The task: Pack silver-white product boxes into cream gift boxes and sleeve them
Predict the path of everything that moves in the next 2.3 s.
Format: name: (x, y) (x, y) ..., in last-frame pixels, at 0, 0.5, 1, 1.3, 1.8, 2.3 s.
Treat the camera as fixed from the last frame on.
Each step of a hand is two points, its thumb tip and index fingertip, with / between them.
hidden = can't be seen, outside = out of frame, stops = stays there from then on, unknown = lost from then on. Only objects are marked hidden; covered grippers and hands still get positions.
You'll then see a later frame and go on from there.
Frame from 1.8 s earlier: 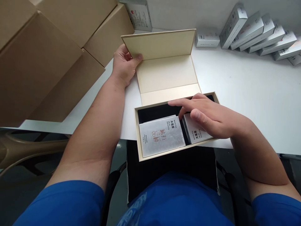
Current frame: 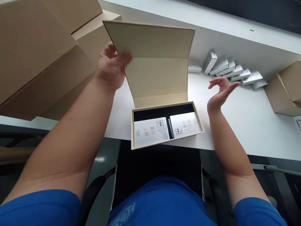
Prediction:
cream gift box with hinged lid: (166, 114) (168, 112) (173, 112) (175, 113) (174, 114) (169, 127)
left hand: (136, 60)/(128, 48) (150, 65)/(139, 51) unknown
right hand: (242, 82)/(210, 84) (212, 85)/(194, 85) (196, 86)/(198, 96) (197, 86)/(198, 95) (206, 83)/(196, 94) (222, 119)/(186, 102)

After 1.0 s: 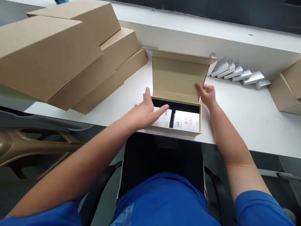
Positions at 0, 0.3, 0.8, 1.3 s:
cream gift box with hinged lid: (175, 108) (177, 108) (176, 109) (170, 119)
right hand: (195, 83)/(198, 93) (196, 83)/(198, 93) (203, 80)/(197, 91) (218, 110)/(186, 97)

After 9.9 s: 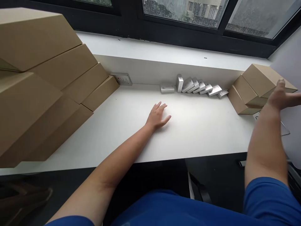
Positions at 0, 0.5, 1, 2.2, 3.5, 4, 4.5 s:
cream gift box with hinged lid: (266, 80) (247, 86) (227, 93) (154, 122) (144, 122) (148, 119) (146, 120)
left hand: (169, 115)/(167, 106) (167, 117)/(166, 115) (169, 116)/(167, 110) (125, 131)/(123, 138) (101, 103)/(119, 98) (127, 101)/(129, 98) (126, 98)/(121, 89)

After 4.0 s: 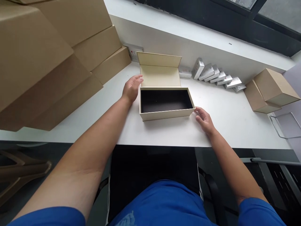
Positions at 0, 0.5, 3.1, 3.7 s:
silver-white product box: (135, 53) (135, 53) (143, 67) (143, 67)
left hand: (142, 79)/(143, 76) (137, 77)/(132, 66) (147, 72)/(141, 63) (150, 74)/(136, 62)
right hand: (195, 116)/(192, 108) (195, 82)/(192, 84) (187, 79)/(189, 79) (183, 70)/(184, 70)

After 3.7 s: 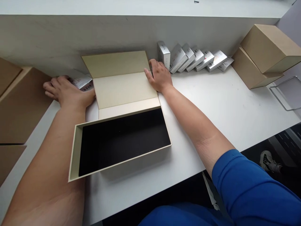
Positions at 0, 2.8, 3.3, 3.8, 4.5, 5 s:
silver-white product box: (82, 83) (39, 149) (42, 158) (94, 159) (153, 140) (160, 147)
silver-white product box: (151, 68) (58, 146) (82, 140) (109, 133) (157, 133) (164, 140)
left hand: (101, 89)/(69, 80) outside/(15, 132) (69, 135)/outside (80, 189)/outside (117, 135)/(107, 106) (103, 130)/(101, 106)
right hand: (144, 66)/(147, 65) (8, 188)/(75, 127) unknown

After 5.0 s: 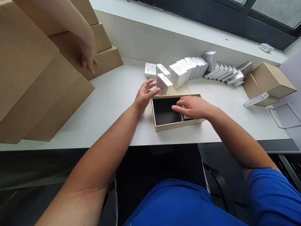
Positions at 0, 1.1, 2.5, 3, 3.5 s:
silver-white product box: (163, 71) (159, 63) (151, 74) (164, 63) (178, 54)
silver-white product box: (164, 84) (166, 86) (149, 90) (152, 82) (154, 81)
left hand: (159, 90)/(155, 80) (164, 96)/(160, 90) (130, 66)/(149, 71) (145, 72)/(152, 80) (151, 83)/(149, 78)
right hand: (172, 108)/(183, 114) (160, 55)/(159, 56) (163, 76)/(157, 68) (172, 63)/(170, 65) (191, 46)/(189, 52)

